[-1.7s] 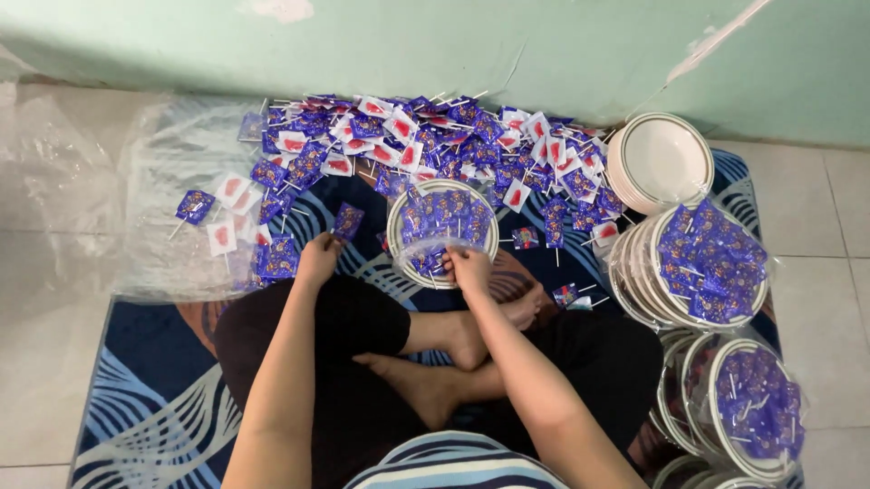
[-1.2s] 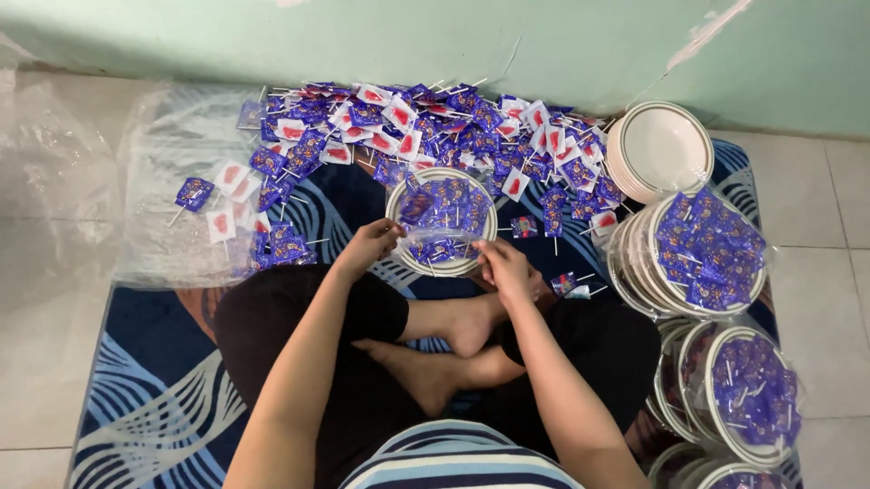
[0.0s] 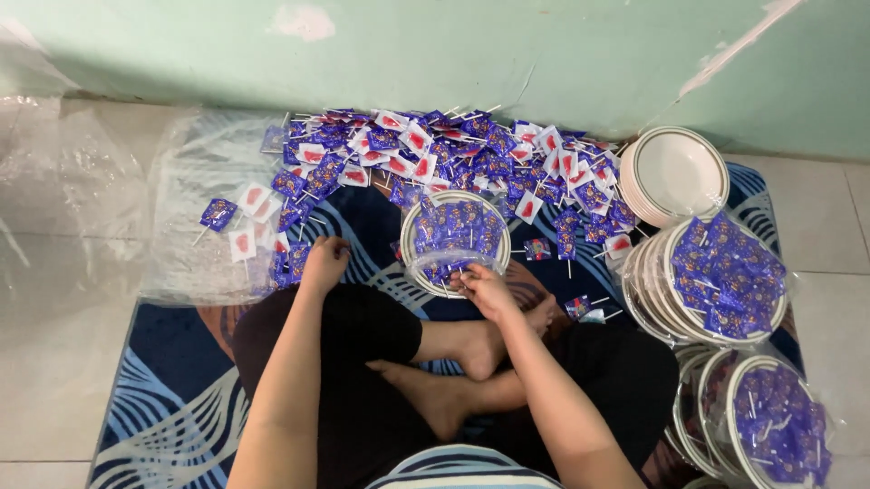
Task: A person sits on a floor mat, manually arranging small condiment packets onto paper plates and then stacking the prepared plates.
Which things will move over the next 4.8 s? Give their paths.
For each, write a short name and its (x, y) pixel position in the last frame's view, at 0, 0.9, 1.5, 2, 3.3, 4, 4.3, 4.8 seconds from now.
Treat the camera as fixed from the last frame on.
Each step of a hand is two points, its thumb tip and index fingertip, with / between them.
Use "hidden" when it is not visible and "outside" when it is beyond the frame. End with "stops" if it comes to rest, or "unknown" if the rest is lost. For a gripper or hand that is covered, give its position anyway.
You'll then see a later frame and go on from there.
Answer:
purple lollipop packet: hidden hidden hidden (358, 250) (353, 219) (342, 219) (355, 222) (361, 223)
purple and white lollipop packet: (529, 206) (529, 206) (529, 206) (528, 216) (511, 240) (458, 274) (439, 274) hidden
left hand: (348, 253)/(349, 246) (346, 214)/(342, 197) (342, 216)/(343, 199) (354, 248)/(361, 235) (346, 243)/(343, 232) (349, 247)/(352, 241) (355, 248)/(356, 244) (358, 248)/(360, 245)
right hand: (459, 278)/(460, 265) (448, 267)/(445, 261) (507, 241)/(503, 238) (517, 251)/(520, 231) (523, 267)/(524, 260) (465, 283)/(469, 282) (445, 266)/(446, 270) (459, 262)/(465, 267)

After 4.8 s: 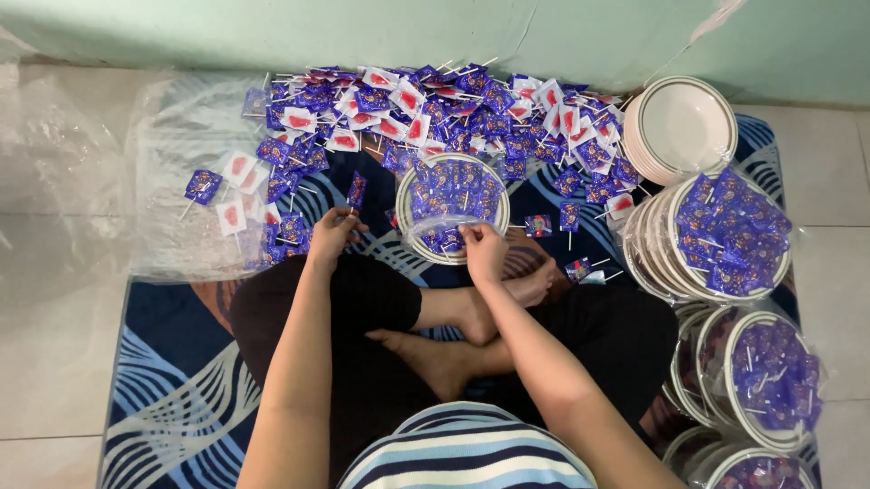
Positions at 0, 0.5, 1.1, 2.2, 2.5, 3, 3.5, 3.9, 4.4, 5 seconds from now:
purple lollipop packet: (356, 190) (421, 232) (455, 235) hidden hidden hidden hidden hidden hidden hidden
purple lollipop packet: (568, 217) (568, 217) (568, 217) (562, 217) (553, 212) (464, 247) (444, 236) hidden hidden hidden
purple lollipop packet: hidden (322, 238) (322, 238) (322, 238) (322, 238) (328, 235) (341, 230) (358, 218) (450, 240) hidden
left hand: (354, 217)/(356, 213) (396, 240)/(400, 235) (443, 234)/(438, 236) (450, 260)/(458, 243) (432, 254)/(435, 251) (317, 238)/(319, 227) (347, 244)/(329, 226) (359, 224)/(355, 211) (445, 246)/(445, 235) (476, 267)/(481, 246)
right hand: (460, 228)/(466, 232) (511, 242)/(510, 236) (573, 251)/(571, 245) (565, 243)/(572, 241) (557, 232)/(564, 231) (485, 265)/(487, 259) (466, 233)/(461, 229) (471, 242)/(467, 237) (572, 243)/(570, 235) (578, 240)/(575, 234)

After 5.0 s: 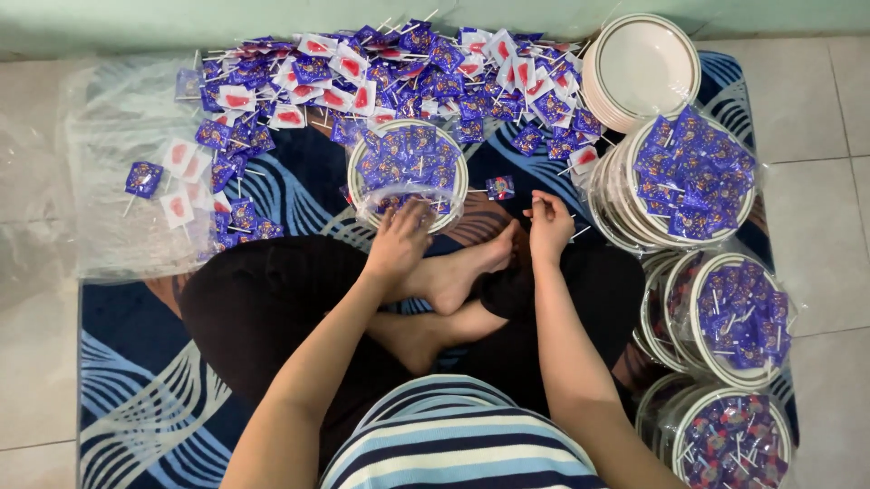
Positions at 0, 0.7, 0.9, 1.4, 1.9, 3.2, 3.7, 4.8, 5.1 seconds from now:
purple lollipop packet: (527, 140) (527, 140) (532, 134) (512, 157) (518, 155) (412, 208) hidden hidden hidden
purple lollipop packet: hidden hidden hidden hidden hidden (259, 168) (288, 161) (429, 208) (432, 205)
left hand: (433, 237)/(436, 214) (437, 234)/(438, 199) (420, 224)/(420, 203) (277, 196)/(272, 181) (263, 191)/(263, 157) (279, 195)/(273, 194) (291, 186)/(288, 188) (415, 228)/(409, 228) (424, 223)/(415, 228)
right hand: (535, 199)/(532, 192) (514, 170)/(515, 148) (514, 163)/(523, 134) (529, 163)/(520, 141) (538, 161)/(539, 158) (436, 207)/(441, 207) (467, 212)/(477, 215) (523, 198)/(526, 204) (522, 197)/(525, 205)

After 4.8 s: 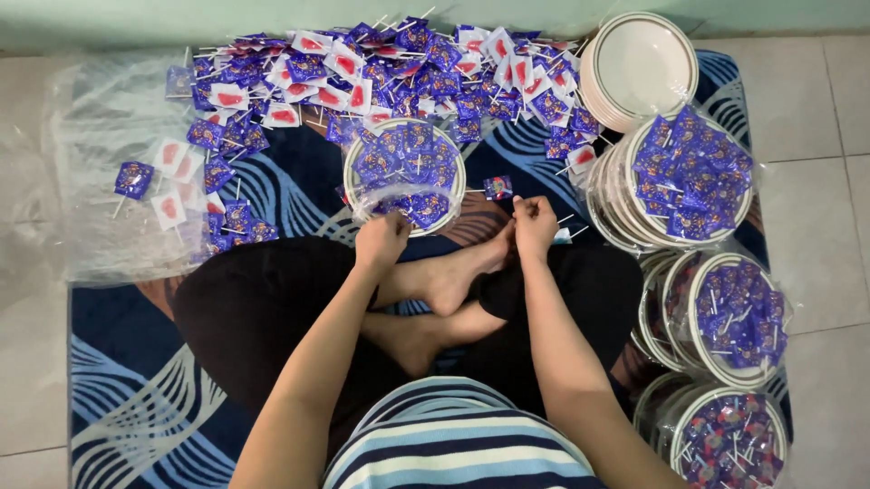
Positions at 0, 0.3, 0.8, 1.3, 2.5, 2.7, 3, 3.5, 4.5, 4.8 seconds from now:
purple and white lollipop packet: hidden hidden hidden hidden (527, 124) (495, 135) (437, 195) (406, 208) hidden hidden
white and red lollipop packet: (281, 115) (281, 115) (281, 115) (281, 115) (328, 162) (326, 176) (323, 191) (321, 191) hidden hidden
left hand: (409, 229)/(402, 230) (418, 224)/(409, 230) (414, 231)/(397, 217) (327, 167)/(321, 182) (322, 185)/(327, 160) (319, 198)/(309, 178) (319, 210)/(304, 206) (313, 217)/(307, 216) (396, 226)/(393, 226) (406, 224)/(402, 225)
right hand: (518, 198)/(521, 205) (517, 198)/(520, 206) (518, 197)/(521, 205) (512, 149)/(521, 135) (523, 157)/(530, 151) (503, 168)/(506, 163) (462, 215)/(461, 209) (437, 213)/(441, 210) (472, 222)/(471, 210) (477, 220)/(474, 210)

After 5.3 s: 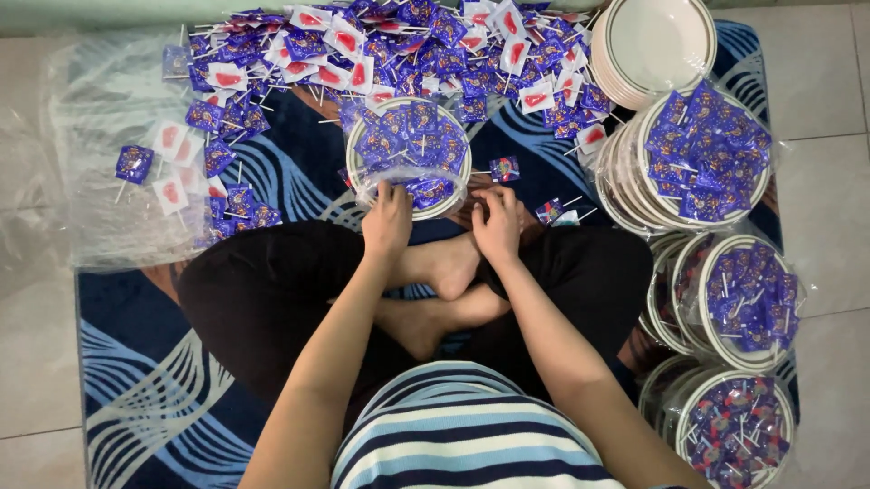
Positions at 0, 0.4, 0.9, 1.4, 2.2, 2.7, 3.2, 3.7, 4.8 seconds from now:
left hand: (409, 199)/(402, 198) (429, 217)/(435, 191) (440, 226)/(434, 190) (430, 223)/(431, 193) (364, 209)/(362, 192) (359, 211)/(358, 206) (370, 215)/(368, 201) (364, 219)/(365, 203) (369, 218)/(364, 215)
right hand: (477, 207)/(476, 197) (474, 206)/(474, 197) (474, 206)/(472, 199) (475, 206)/(473, 198) (453, 201)/(457, 184) (466, 203)/(469, 191) (472, 199)/(473, 183) (470, 207)/(473, 196) (467, 198)/(470, 189)

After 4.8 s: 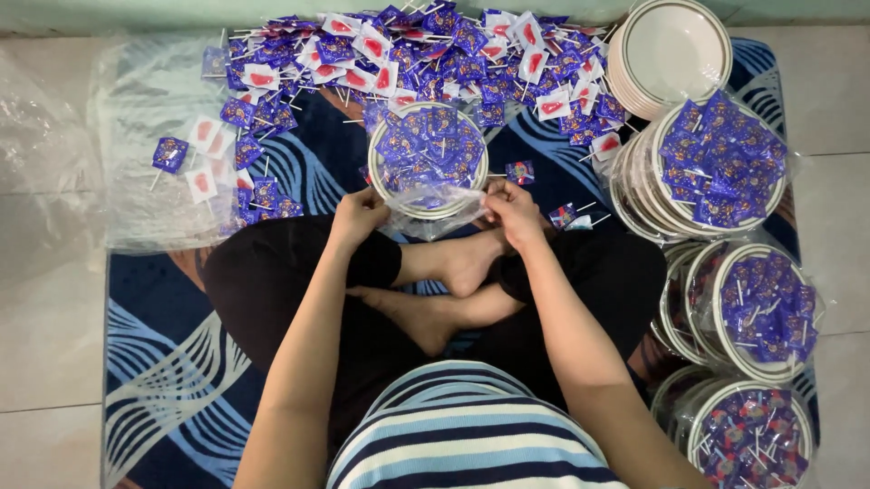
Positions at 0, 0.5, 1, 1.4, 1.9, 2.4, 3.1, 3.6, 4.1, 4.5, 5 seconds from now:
cream plate with green rim: (428, 160) (428, 160) (428, 160) (438, 156) (417, 146) (362, 114) (349, 110) (328, 106) (335, 104) (343, 110) (335, 106)
clear plastic bag: (428, 174) (429, 173) (435, 171) (444, 171) (437, 169) (399, 144) (392, 124) (376, 128) (387, 137) (389, 142) (381, 143)
left hand: (386, 216)/(382, 213) (379, 226)/(371, 214) (384, 212)/(385, 202) (379, 142)/(382, 162) (356, 156)/(366, 158) (297, 140)/(311, 139) (301, 160)/(299, 156) (284, 161)/(288, 156) (281, 152)/(289, 146) (285, 155)/(297, 151) (272, 149)/(284, 140)
right hand: (483, 200)/(486, 192) (488, 202)/(491, 193) (512, 203)/(509, 193) (520, 202)/(515, 194) (533, 197)/(535, 186) (521, 187)/(527, 178) (417, 191)/(438, 182) (449, 233)/(453, 223) (523, 165)/(520, 148) (451, 182)/(456, 179) (553, 144)/(534, 140)

